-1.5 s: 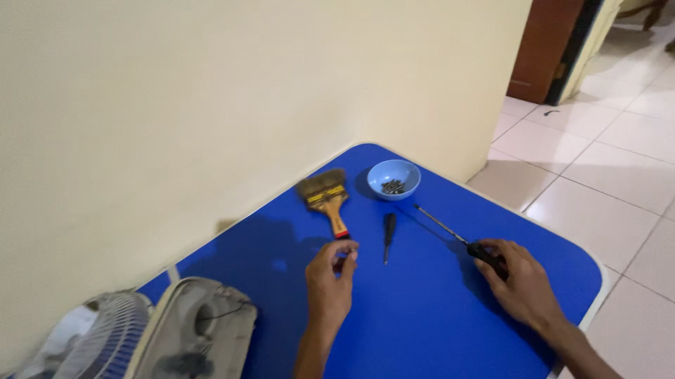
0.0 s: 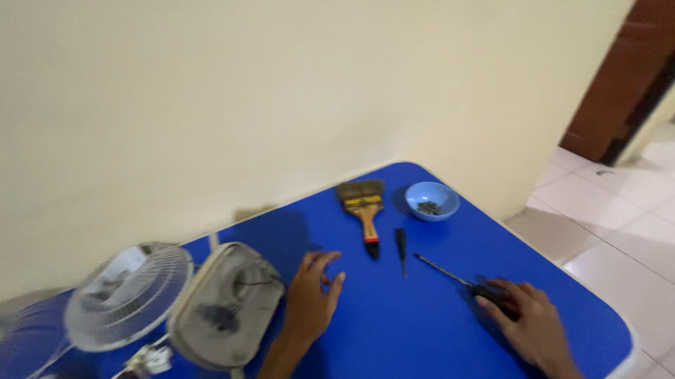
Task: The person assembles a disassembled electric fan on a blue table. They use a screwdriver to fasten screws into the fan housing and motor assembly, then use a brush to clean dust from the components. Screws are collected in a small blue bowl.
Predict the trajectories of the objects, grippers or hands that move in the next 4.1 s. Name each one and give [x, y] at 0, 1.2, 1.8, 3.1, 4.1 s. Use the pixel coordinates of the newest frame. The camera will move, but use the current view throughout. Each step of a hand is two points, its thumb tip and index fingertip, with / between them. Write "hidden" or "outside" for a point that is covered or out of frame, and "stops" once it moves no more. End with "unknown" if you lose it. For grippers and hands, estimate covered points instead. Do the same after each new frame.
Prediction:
large screwdriver with black and red handle: [480, 292] [466, 294] stops
white fan base with neck: [227, 305] [222, 292] [227, 298] [235, 301] [239, 300]
push-button switch with red and white keys: [219, 317] [209, 311] [245, 287] [286, 279] [288, 297]
left hand: [343, 274]/[339, 253] [232, 357]/[200, 318] [232, 357]/[211, 321] [228, 357]/[205, 318] [245, 360]/[195, 310]
right hand: [482, 302]/[494, 281] [206, 326]/[209, 294] [254, 292]/[250, 277] [307, 266]/[289, 265] [299, 269]/[299, 258]

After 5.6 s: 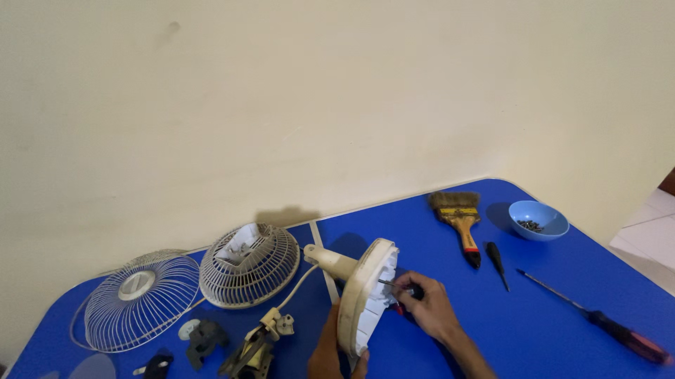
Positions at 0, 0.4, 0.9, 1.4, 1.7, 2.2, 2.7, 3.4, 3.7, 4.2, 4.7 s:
white fan base with neck: [364, 293] [357, 294] [360, 287] [374, 260] [370, 251] [361, 237] [354, 234] [357, 231] [357, 233] [352, 237] [352, 237]
push-button switch with red and white keys: [406, 299] [413, 290] [411, 291] [405, 293] [402, 288] [404, 273] [397, 259] stops
left hand: [362, 351]/[335, 302] [358, 350]/[322, 294] [358, 333]/[330, 292] [378, 251]/[350, 248] [377, 214]/[344, 229] [366, 233]/[336, 214] [373, 247]/[331, 223] [375, 247]/[331, 222] [346, 262]/[318, 238] [224, 338]/[215, 324] outside/[232, 352]
right hand: [397, 292]/[395, 290] [398, 291]/[399, 289] [395, 300]/[401, 290] [400, 300]/[397, 288] [395, 296]/[399, 276] [391, 273]/[395, 263] [395, 244]/[388, 250] [426, 242]/[415, 235] [457, 250]/[451, 253] [429, 287]/[448, 278] [396, 336]/[408, 309]

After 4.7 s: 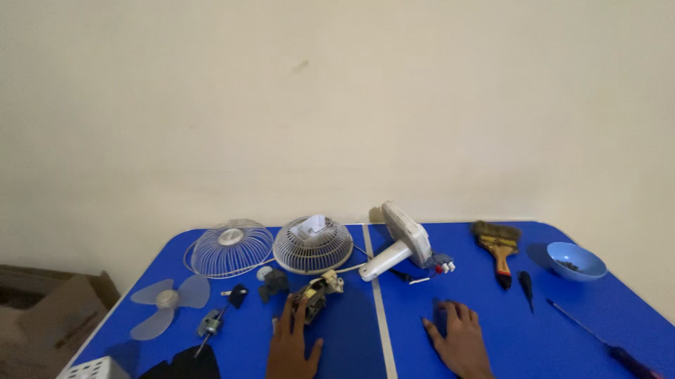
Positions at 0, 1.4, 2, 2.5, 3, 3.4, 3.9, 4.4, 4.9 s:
left hand: [320, 341]/[302, 294] [282, 375]/[260, 340] outside/[264, 359] outside/[266, 358] outside/[267, 357] outside/[268, 355] outside/[273, 362] [346, 374]/[342, 348] [387, 351]/[384, 325]
right hand: [428, 321]/[442, 304] [408, 341]/[419, 313] [345, 362]/[358, 321] [348, 365]/[361, 329] [348, 365]/[360, 328] [348, 364]/[361, 326] [349, 365]/[361, 327] [391, 342]/[397, 321] [462, 316]/[473, 300]

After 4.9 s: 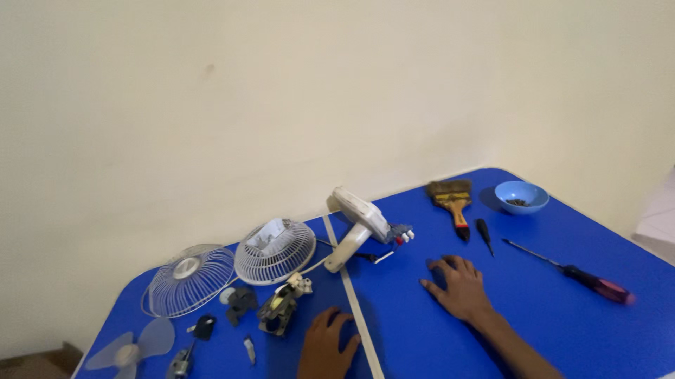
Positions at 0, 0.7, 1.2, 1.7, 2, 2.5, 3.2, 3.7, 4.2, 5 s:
dark gray gearbox housing with white gear: [239, 302] [239, 302] [239, 302] [239, 302] [239, 302] [239, 302] [239, 302] [239, 302] [239, 302] [217, 302]
left hand: [358, 338]/[351, 313] [363, 263]/[354, 248] [371, 271]/[347, 243] [370, 272]/[346, 240] [369, 271]/[344, 241] [354, 262]/[340, 246] [257, 285]/[255, 280] [197, 310]/[180, 304] [237, 310]/[224, 282] [210, 299]/[201, 289]
right hand: [424, 284]/[432, 265] [436, 262]/[447, 253] [435, 249]/[449, 247] [432, 250]/[445, 245] [431, 252]/[443, 247] [425, 263]/[435, 257] [424, 270]/[426, 265] [332, 300]/[337, 297] [311, 296]/[318, 291] [313, 290]/[317, 285]

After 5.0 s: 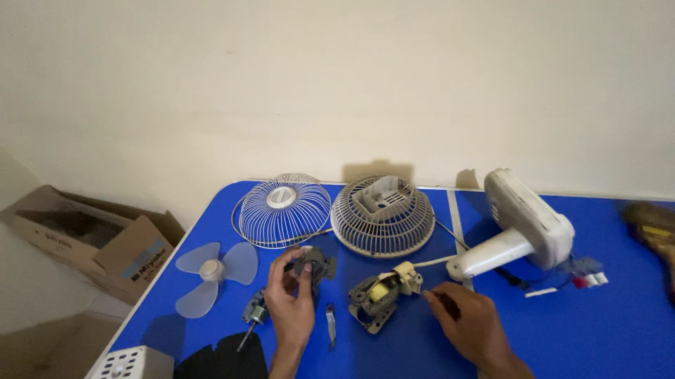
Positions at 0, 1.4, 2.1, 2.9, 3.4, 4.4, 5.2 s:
dark gray gearbox housing with white gear: [313, 267] [529, 365] [539, 355] stops
small black gearbox cover with white pin: [287, 279] [287, 279] [287, 279] [287, 279] [287, 279] [301, 278] [348, 329]
left hand: [308, 264]/[300, 249] [502, 352]/[491, 359] [510, 348]/[496, 330] [498, 341]/[488, 323] [347, 282]/[334, 266] [300, 295]/[291, 287] [342, 315]/[340, 317]
right hand: [429, 297]/[434, 292] [559, 348]/[535, 342] [573, 344]/[551, 317] [599, 343]/[574, 317] [557, 378]/[571, 337] [420, 373]/[421, 350] outside/[426, 356]

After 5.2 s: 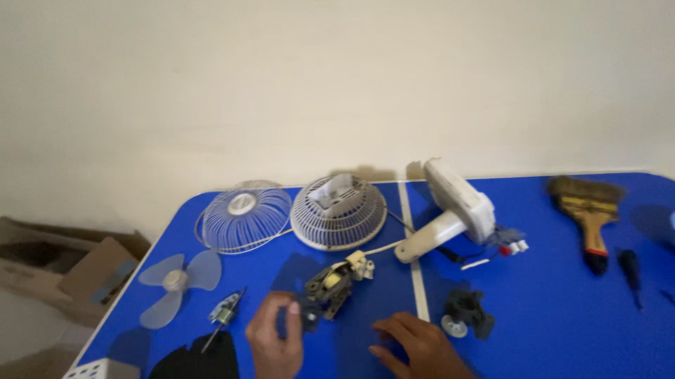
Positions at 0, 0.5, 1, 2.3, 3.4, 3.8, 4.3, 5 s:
dark gray gearbox housing with white gear: [466, 314] [466, 314] [466, 314] [474, 325] [457, 309] [456, 312] [454, 320] [455, 322]
small black gearbox cover with white pin: [307, 314] [424, 288] [488, 273] [493, 306] [471, 300] [469, 305] [466, 313] [457, 315]
left hand: [294, 299]/[293, 302] [413, 283]/[416, 293] [447, 295]/[434, 276] [471, 338]/[460, 294] [466, 325]/[451, 282] [465, 331]/[452, 286] [469, 336]/[456, 292] [469, 339]/[447, 289]
right hand: [375, 353]/[378, 329] [422, 303]/[425, 273] [501, 279]/[488, 258] [507, 300]/[486, 288] [478, 301]/[472, 283] [477, 316]/[471, 291] [472, 319]/[469, 296] [498, 289]/[500, 279]

